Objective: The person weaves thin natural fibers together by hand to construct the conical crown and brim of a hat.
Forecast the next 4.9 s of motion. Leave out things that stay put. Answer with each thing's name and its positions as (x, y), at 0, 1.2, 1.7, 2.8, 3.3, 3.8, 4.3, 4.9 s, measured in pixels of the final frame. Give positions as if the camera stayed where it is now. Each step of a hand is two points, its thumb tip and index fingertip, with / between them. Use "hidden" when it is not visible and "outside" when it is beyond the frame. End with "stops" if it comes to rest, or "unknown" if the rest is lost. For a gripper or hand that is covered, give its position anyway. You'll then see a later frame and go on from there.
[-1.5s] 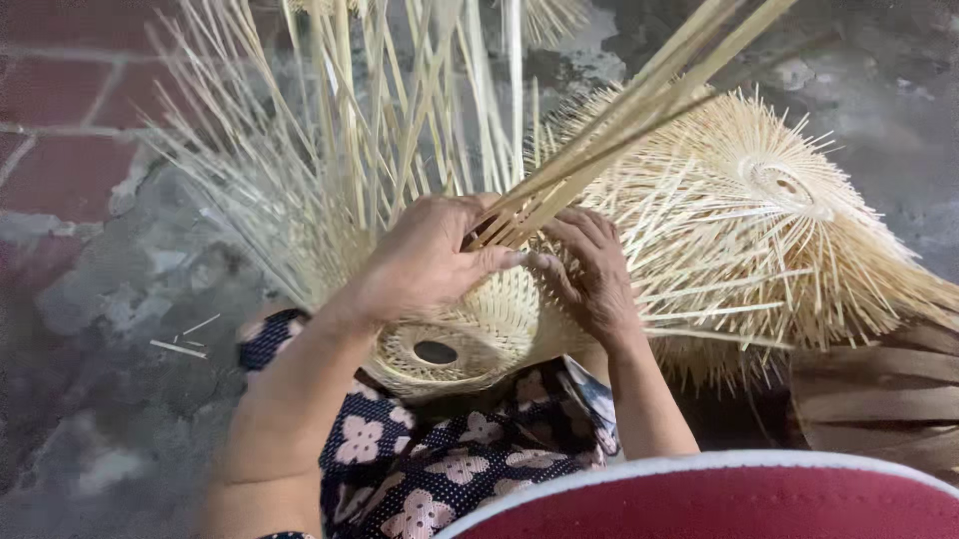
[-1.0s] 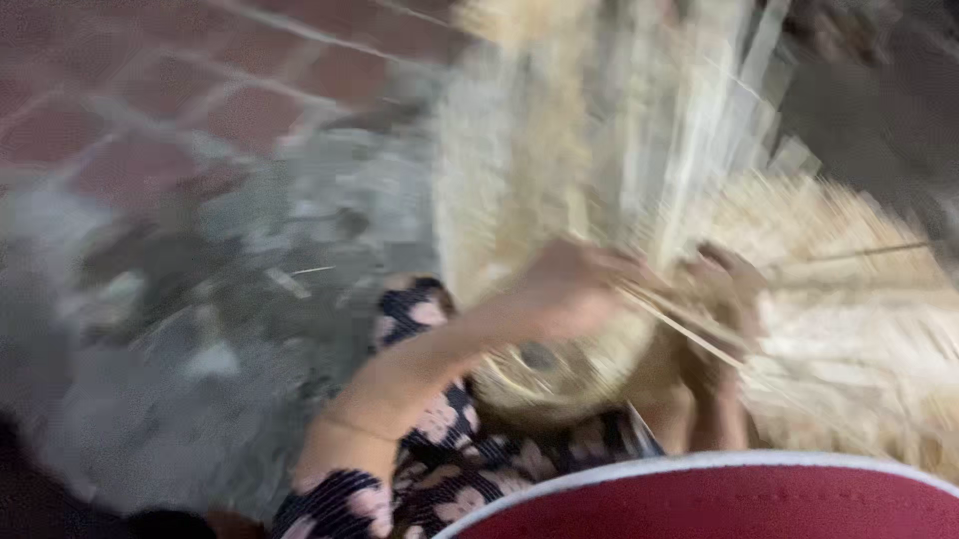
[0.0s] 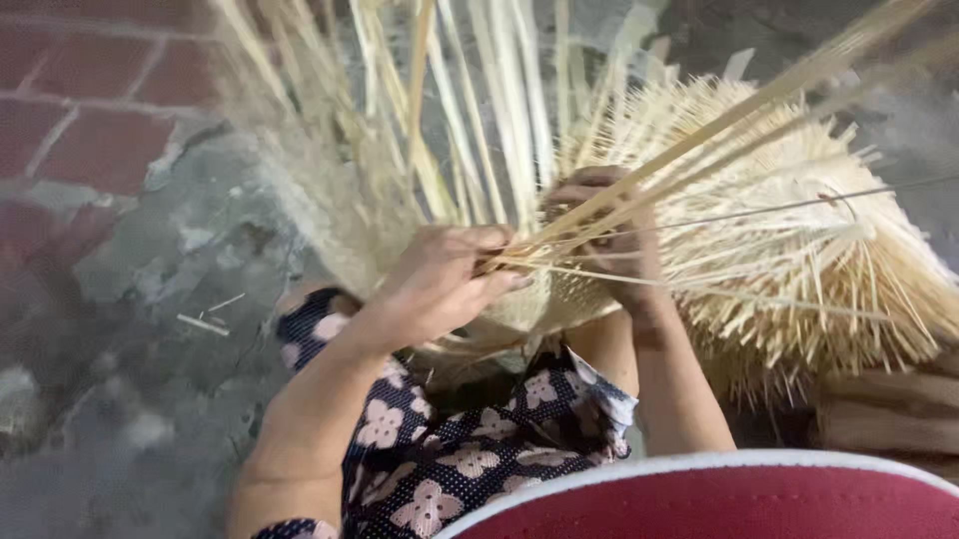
partly woven straw hat with long loose strips: (494, 284) (504, 283) (499, 270) (517, 276) (519, 267) (504, 271) stops
left hand: (522, 278)/(516, 256) (525, 234)/(527, 221) (564, 268)/(568, 254) (557, 239)/(556, 224) (538, 276)/(540, 263) (526, 263)/(527, 251) (506, 272)/(515, 258) (517, 258)/(521, 217)
right hand: (556, 224)/(555, 202) (569, 289)/(559, 271) (594, 212)/(637, 181) (597, 305)/(589, 274) (559, 211)/(589, 164) (497, 217)/(518, 201) (551, 235)/(554, 220) (623, 167)/(601, 153)

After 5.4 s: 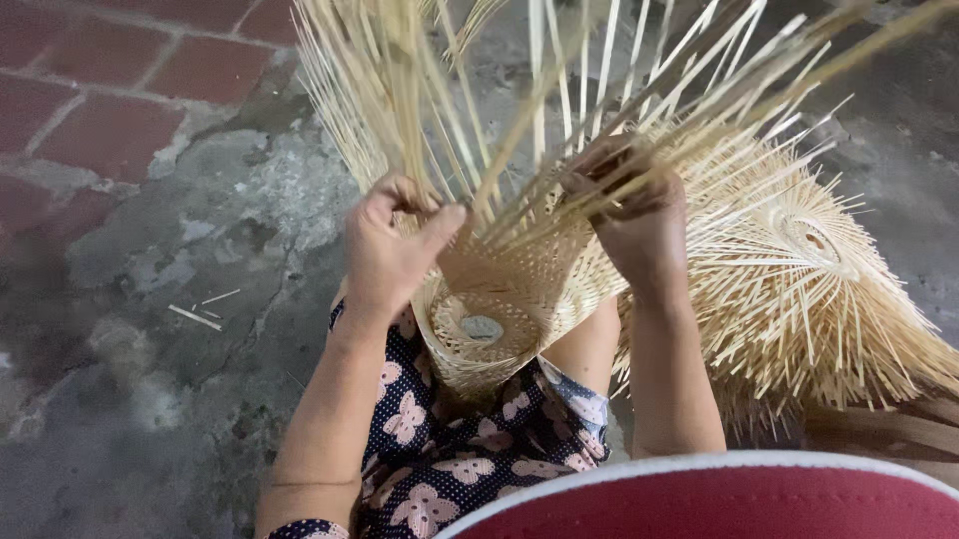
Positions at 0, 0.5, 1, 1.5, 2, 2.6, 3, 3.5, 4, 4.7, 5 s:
partly woven straw hat with long loose strips: (494, 269) (501, 284) (501, 278) (524, 278) (522, 287) (518, 285) (512, 276) (508, 278) (501, 276) (500, 274) (502, 283)
left hand: (467, 208)/(440, 209) (537, 245)/(519, 217) (500, 233)/(503, 239) (540, 237)/(530, 234) (508, 281)/(508, 264) (491, 259)/(499, 234) (498, 260)/(504, 245) (476, 248)/(469, 236) (515, 217)/(503, 207) (462, 254)/(455, 234) (463, 258)/(479, 259)
right hand: (605, 169)/(600, 164) (554, 189)/(559, 175) (584, 225)/(569, 223) (648, 263)/(603, 203) (539, 165)/(554, 132) (551, 231)/(544, 213) (564, 190)/(591, 160) (521, 196)/(525, 193) (572, 250)/(555, 238) (520, 190)/(521, 181) (468, 212)/(491, 209)

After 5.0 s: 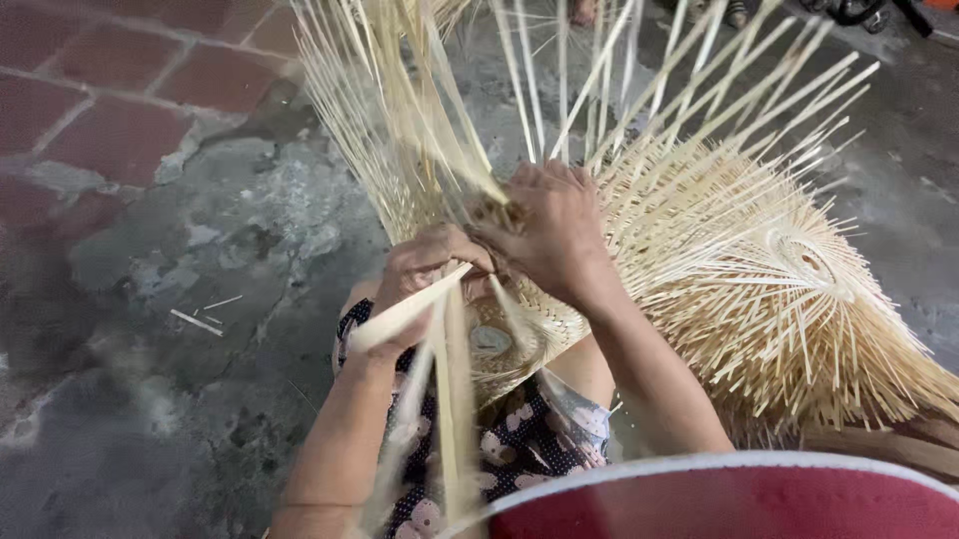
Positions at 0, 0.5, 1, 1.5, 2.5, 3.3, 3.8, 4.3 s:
partly woven straw hat with long loose strips: (506, 292) (501, 287) (505, 282) (509, 288) (535, 278) (526, 305) (529, 291) (513, 293)
left hand: (469, 267)/(485, 268) (461, 271)/(474, 259) (478, 267)/(480, 258) (489, 274)/(494, 259) (553, 257)/(534, 230) (556, 265)/(540, 241) (573, 314)/(572, 256) (580, 318)/(581, 288)
right hand: (475, 222)/(496, 220) (484, 213)/(502, 180) (512, 216)/(510, 210) (525, 202)/(535, 150) (640, 250)/(641, 229) (669, 260)/(626, 251) (660, 238)/(640, 235) (617, 268)/(614, 250)

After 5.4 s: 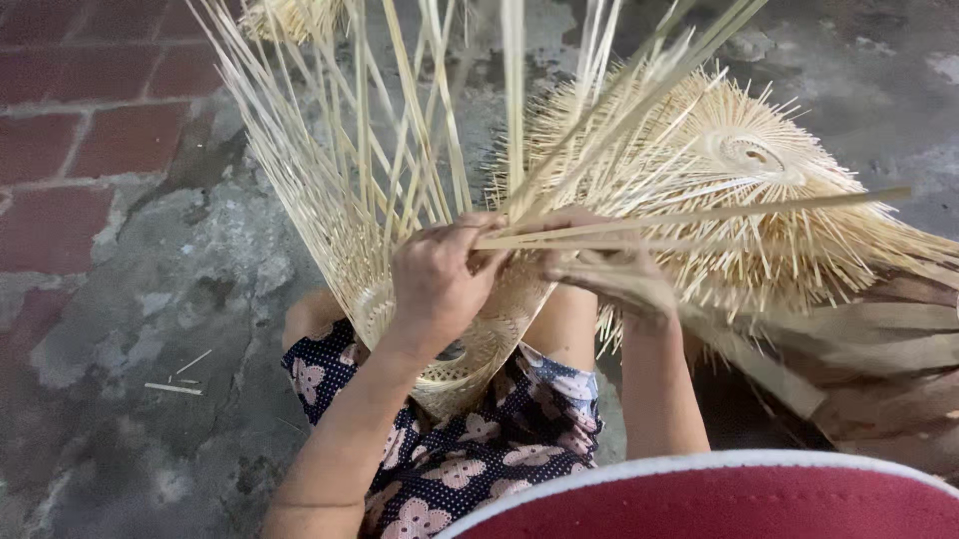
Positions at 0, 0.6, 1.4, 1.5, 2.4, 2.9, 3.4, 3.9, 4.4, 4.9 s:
partly woven straw hat with long loose strips: (468, 292) (463, 289) (452, 295) (450, 296) (447, 299) (448, 290) (449, 297) (448, 299) stops
left hand: (513, 242)/(497, 225) (464, 271)/(460, 250) (480, 280)/(469, 258) (467, 268)/(469, 234) (480, 255)/(470, 237) (463, 255)/(452, 222) (449, 289)/(414, 260) (483, 281)/(456, 242) (462, 295)/(457, 282) (470, 243)/(470, 235)
right hand: (561, 256)/(539, 246) (519, 234)/(523, 227) (533, 214)/(548, 188) (518, 204)/(528, 189) (510, 296)/(513, 294) (486, 218)/(488, 186) (506, 209)/(502, 220) (534, 199)/(538, 173) (472, 260)/(486, 198) (508, 282)/(503, 263)

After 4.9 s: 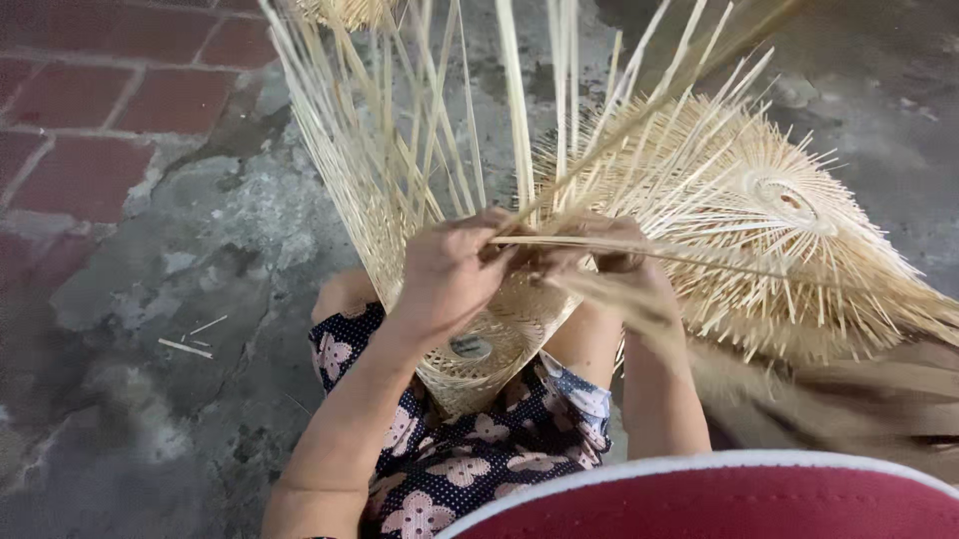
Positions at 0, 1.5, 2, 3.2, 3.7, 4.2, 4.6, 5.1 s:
left hand: (516, 243)/(519, 235) (513, 237)/(505, 218) (480, 273)/(474, 260) (487, 267)/(483, 255) (469, 279)/(464, 264) (493, 219)/(487, 204) (467, 237)/(451, 230) (469, 254)/(438, 246)
right hand: (554, 286)/(549, 267) (564, 274)/(544, 233) (525, 201)/(540, 140) (521, 197)/(514, 195) (479, 234)/(491, 204) (543, 264)/(535, 272) (499, 191)/(514, 166) (501, 195)/(500, 173)

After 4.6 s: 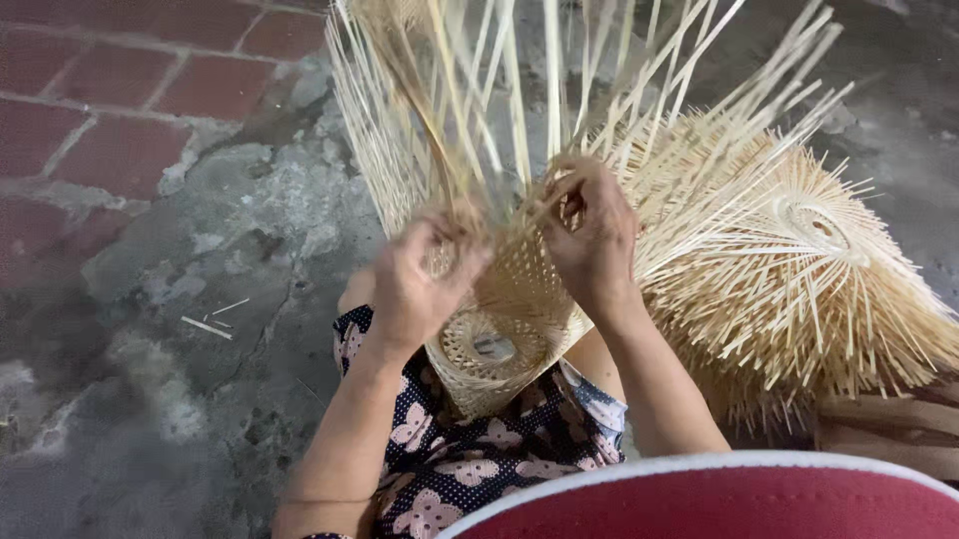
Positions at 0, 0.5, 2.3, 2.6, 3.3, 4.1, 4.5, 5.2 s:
partly woven straw hat with long loose strips: (502, 284) (494, 287) (498, 293) (484, 294) (519, 302) (485, 282) stops
left hand: (496, 235)/(481, 227) (497, 252)/(467, 242) (476, 274)/(472, 268) (416, 283)/(412, 257) (454, 265)/(447, 248) (439, 221)/(393, 182) (446, 260)/(424, 232) (460, 275)/(457, 262)
right hand: (531, 192)/(548, 168) (532, 196)/(534, 174) (503, 191)/(527, 165) (475, 214)/(474, 196) (492, 261)/(476, 226) (514, 195)/(507, 176) (547, 189)/(523, 143) (460, 235)/(468, 216)

